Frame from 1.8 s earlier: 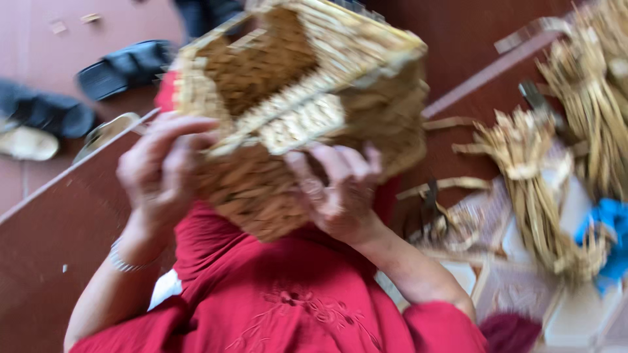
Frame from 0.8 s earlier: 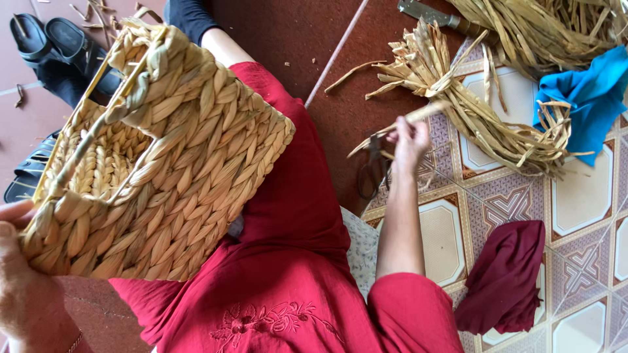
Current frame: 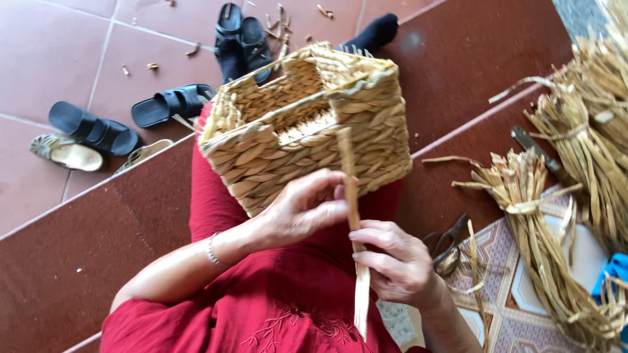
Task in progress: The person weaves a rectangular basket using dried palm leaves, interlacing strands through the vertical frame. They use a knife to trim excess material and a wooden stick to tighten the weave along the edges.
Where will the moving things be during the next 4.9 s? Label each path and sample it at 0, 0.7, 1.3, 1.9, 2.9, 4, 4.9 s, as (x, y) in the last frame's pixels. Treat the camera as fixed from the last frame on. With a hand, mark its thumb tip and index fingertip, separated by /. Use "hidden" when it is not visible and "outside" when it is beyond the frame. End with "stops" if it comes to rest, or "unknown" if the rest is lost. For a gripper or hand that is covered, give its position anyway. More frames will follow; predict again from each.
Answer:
single dried leaf strand: (355, 230) (343, 184) (359, 135) (351, 124) (342, 126) (356, 147) (412, 199)
left hand: (343, 212)/(351, 186) (335, 187)/(348, 178) (347, 124)/(333, 119) (346, 118)/(340, 122) (334, 109)/(343, 126) (333, 144)/(336, 144) (341, 158)/(345, 160)
right hand: (358, 260)/(363, 255) (348, 193)/(357, 173) (363, 144)/(369, 136) (357, 143)/(350, 124) (355, 145)/(350, 126) (366, 154)/(372, 144) (420, 217)/(417, 202)

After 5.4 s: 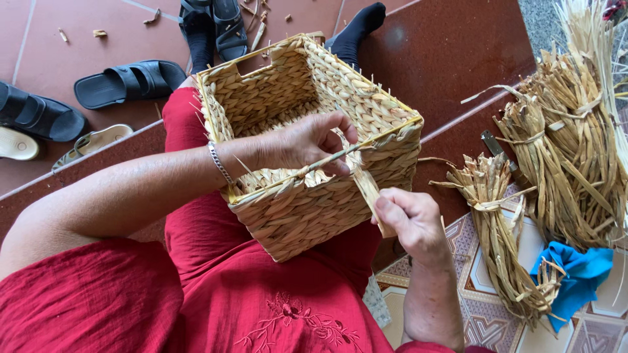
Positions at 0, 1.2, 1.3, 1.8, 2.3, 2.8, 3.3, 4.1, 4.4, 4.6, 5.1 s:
woven rectangular basket: (306, 147) (307, 141) (307, 141) (306, 142) (306, 143) (306, 144) (308, 143) (326, 154) stops
single dried leaf strand: (368, 188) (372, 173) (372, 173) (374, 174) (372, 169) (350, 196) (341, 209) (350, 226) (366, 235) (369, 247) (360, 214)
left hand: (347, 172)/(353, 148) (342, 162)/(358, 157) (342, 163)/(354, 161) (351, 170)/(351, 168) (342, 166)/(356, 155) (330, 145)/(336, 150) (279, 202)/(270, 173) (305, 201)/(298, 192) (308, 202)/(300, 193) (309, 208)/(302, 197) (309, 213)/(301, 194)
right hand: (382, 201)/(380, 220) (366, 193)/(355, 174) (365, 193)/(354, 174) (361, 192)/(354, 182) (359, 179)/(365, 176) (364, 245)/(370, 249) (357, 239)/(349, 236) (345, 232)/(354, 246) (371, 247)/(361, 247) (402, 226)/(371, 224) (363, 219)/(359, 223)

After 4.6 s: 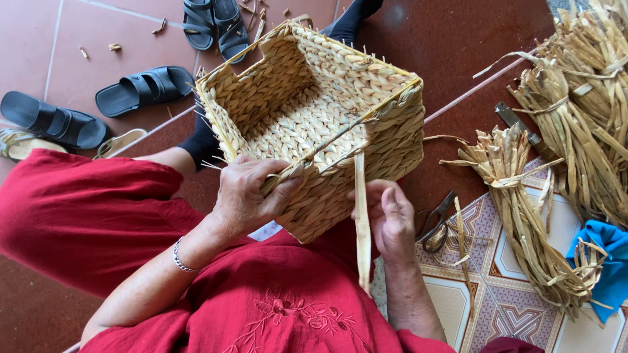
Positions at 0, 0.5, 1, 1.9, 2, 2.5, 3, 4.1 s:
single dried leaf strand: (362, 218) (355, 188) (327, 186) (304, 112) (302, 107) (292, 131) (331, 138) (340, 141)
left hand: (299, 182)/(291, 171) (299, 187)/(290, 169) (313, 152)/(333, 138) (303, 113)/(298, 102) (292, 104)/(289, 95) (271, 128)/(272, 123) (335, 147)/(340, 139) (342, 151)/(346, 149)
right hand: (396, 195)/(365, 196) (359, 194)/(356, 199) (359, 170)/(351, 145) (365, 179)/(353, 159) (365, 179)/(353, 160) (364, 177)/(355, 158) (363, 179)/(354, 161) (364, 178)/(358, 155)

